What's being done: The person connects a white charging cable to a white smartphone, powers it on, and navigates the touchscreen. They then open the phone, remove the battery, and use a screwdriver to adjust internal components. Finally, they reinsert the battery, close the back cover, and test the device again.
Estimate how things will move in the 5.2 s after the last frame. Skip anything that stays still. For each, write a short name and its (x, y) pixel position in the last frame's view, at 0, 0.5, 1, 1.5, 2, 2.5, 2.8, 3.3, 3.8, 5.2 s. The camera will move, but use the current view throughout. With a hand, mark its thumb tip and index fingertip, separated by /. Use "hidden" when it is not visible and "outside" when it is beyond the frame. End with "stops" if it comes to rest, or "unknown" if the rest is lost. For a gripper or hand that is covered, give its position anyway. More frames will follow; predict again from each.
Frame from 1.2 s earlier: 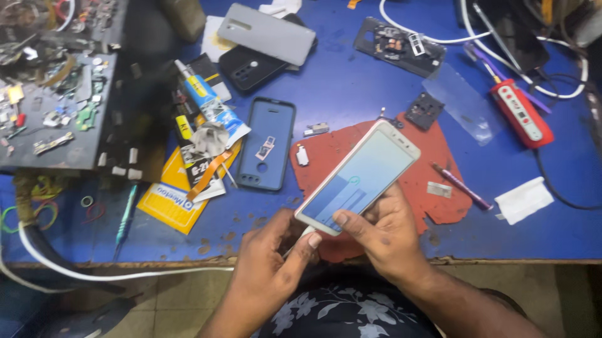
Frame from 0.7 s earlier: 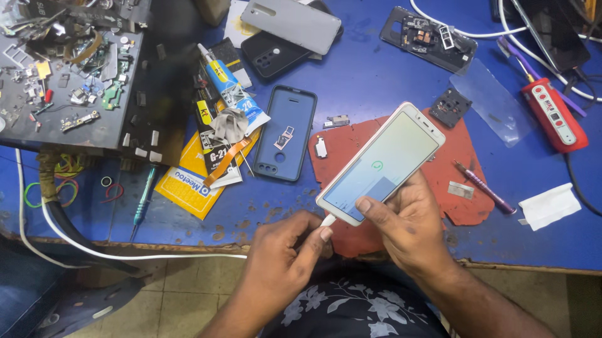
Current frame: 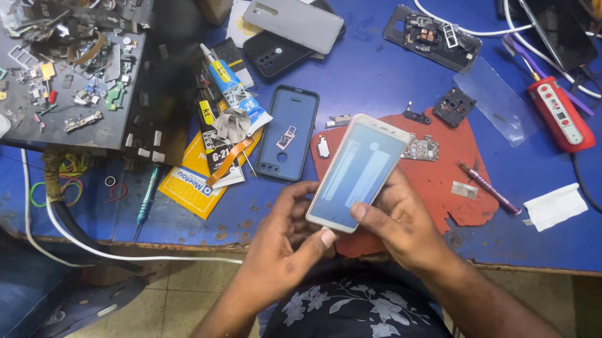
white smartphone: (358, 174) (350, 187) (348, 186) (329, 202) (299, 227) (286, 226) (286, 225) (283, 227) (280, 229) (288, 227)
white charging cable: (136, 258) (136, 258) (137, 256) (131, 267) (105, 281) (106, 273) stops
small SIM tray: (290, 132) (290, 132) (290, 132) (290, 132) (290, 132) (285, 133) (322, 181) (312, 209) hidden hidden
left hand: (330, 234)/(321, 188) (334, 247)/(321, 183) (333, 242)/(320, 183) (338, 245)/(300, 183) (295, 266)/(272, 204) (275, 251)/(273, 204) (277, 245)/(277, 209) (277, 244)/(278, 209) (278, 241)/(279, 209) (277, 248)/(278, 207)
right hand: (361, 207)/(359, 165) (373, 196)/(353, 159) (378, 196)/(351, 160) (353, 222)/(328, 190) (319, 140)/(308, 130) (292, 137)/(278, 127) (328, 184)/(322, 169) (321, 216)/(314, 204) (314, 221)/(304, 210) (287, 148)/(281, 134)

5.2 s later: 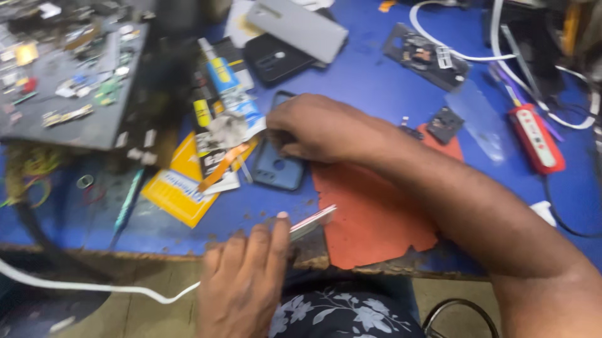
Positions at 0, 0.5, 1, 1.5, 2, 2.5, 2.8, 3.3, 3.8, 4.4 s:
white smartphone: (287, 235) (288, 233) (307, 233) (305, 232) (307, 233) (310, 233) (307, 232) (308, 246) (303, 237) (250, 216)
white charging cable: (85, 287) (102, 291) (88, 295) (80, 293) (84, 292) (82, 292) (83, 296) (88, 297) (79, 305) (47, 312)
small SIM tray: hidden (321, 136) (358, 200) (339, 211) (336, 214) hidden hidden hidden hidden hidden
left hand: (274, 256)/(278, 214) (280, 255)/(279, 214) (287, 254)/(295, 212) (292, 252)/(299, 212) (293, 253)/(301, 213) (294, 252)/(302, 213) (293, 253)/(299, 214) (293, 256)/(299, 224) (289, 265)/(275, 213) (259, 250)/(203, 202)
right hand: (286, 155)/(280, 141) (331, 138)/(323, 130) (371, 206)/(369, 189) (350, 216)/(350, 206) (349, 216)/(348, 208) (349, 227)/(345, 213) (359, 219)/(351, 204) (364, 236)/(361, 221) (367, 197)/(356, 182) (302, 131)/(257, 100)

